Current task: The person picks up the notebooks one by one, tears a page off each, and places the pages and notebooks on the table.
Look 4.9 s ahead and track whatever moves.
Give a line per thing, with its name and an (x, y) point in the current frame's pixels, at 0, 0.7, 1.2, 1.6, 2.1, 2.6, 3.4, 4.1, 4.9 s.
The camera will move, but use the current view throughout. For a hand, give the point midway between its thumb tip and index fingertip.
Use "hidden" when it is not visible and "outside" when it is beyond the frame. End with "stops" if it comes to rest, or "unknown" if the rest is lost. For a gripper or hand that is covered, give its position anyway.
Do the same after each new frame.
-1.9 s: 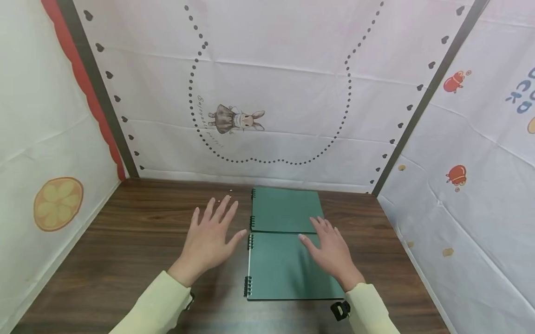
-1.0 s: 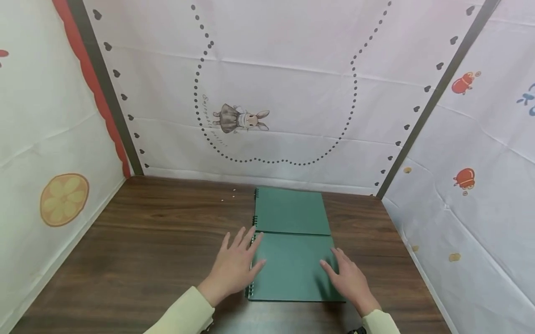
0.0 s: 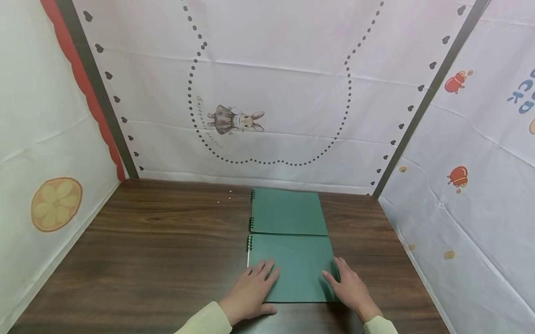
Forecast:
left hand: (270, 288) (270, 286) (268, 283) (268, 285) (276, 289) (274, 283) (266, 275) (264, 268) (256, 260)
right hand: (317, 263) (318, 264) (317, 262) (322, 260) (334, 255) (341, 250) (332, 250) (321, 243) (309, 255)

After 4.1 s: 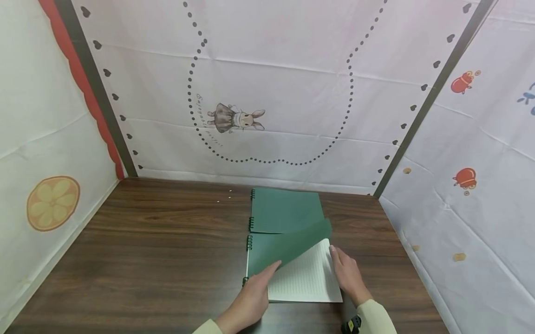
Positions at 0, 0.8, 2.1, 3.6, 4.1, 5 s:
green spiral notebook: (291, 265) (290, 266) (288, 267) (281, 265) (275, 264) (262, 263)
left hand: (263, 269) (255, 260) (244, 264) (232, 277) (229, 278) (220, 281)
right hand: (321, 243) (309, 256) (306, 259) unknown

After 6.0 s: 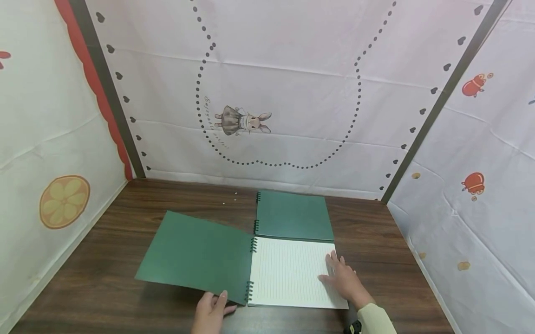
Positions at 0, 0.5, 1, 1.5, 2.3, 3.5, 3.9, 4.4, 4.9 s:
left hand: (215, 291) (209, 296) (205, 299) (204, 286) (228, 252) (235, 261) (235, 263) unknown

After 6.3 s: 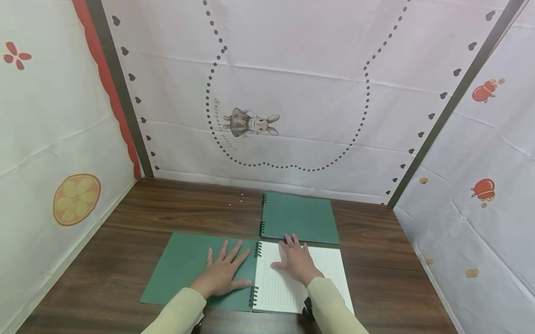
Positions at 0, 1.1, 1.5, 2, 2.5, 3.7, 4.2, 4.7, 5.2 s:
right hand: (265, 252) (265, 252) (266, 253) (271, 249) (276, 250) stops

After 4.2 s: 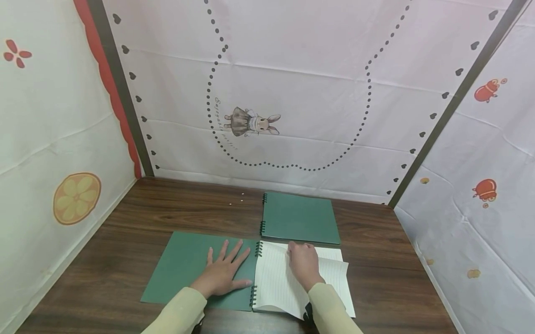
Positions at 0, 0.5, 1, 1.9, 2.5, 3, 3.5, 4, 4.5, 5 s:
right hand: (279, 249) (278, 250) (279, 251) (280, 251) (280, 250) (281, 249) (281, 248) (287, 249) (305, 252) (318, 254)

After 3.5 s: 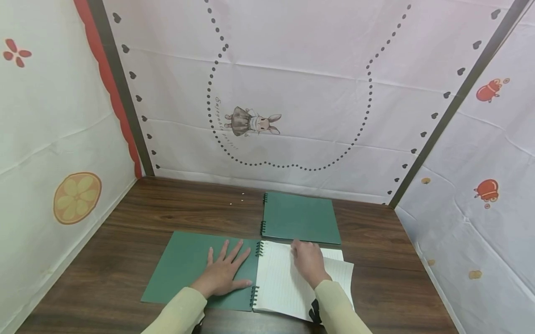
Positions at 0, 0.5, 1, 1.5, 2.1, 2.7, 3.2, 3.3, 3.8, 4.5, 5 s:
right hand: (282, 248) (288, 249) (305, 252) (319, 254) (329, 256) (329, 263) (326, 271) stops

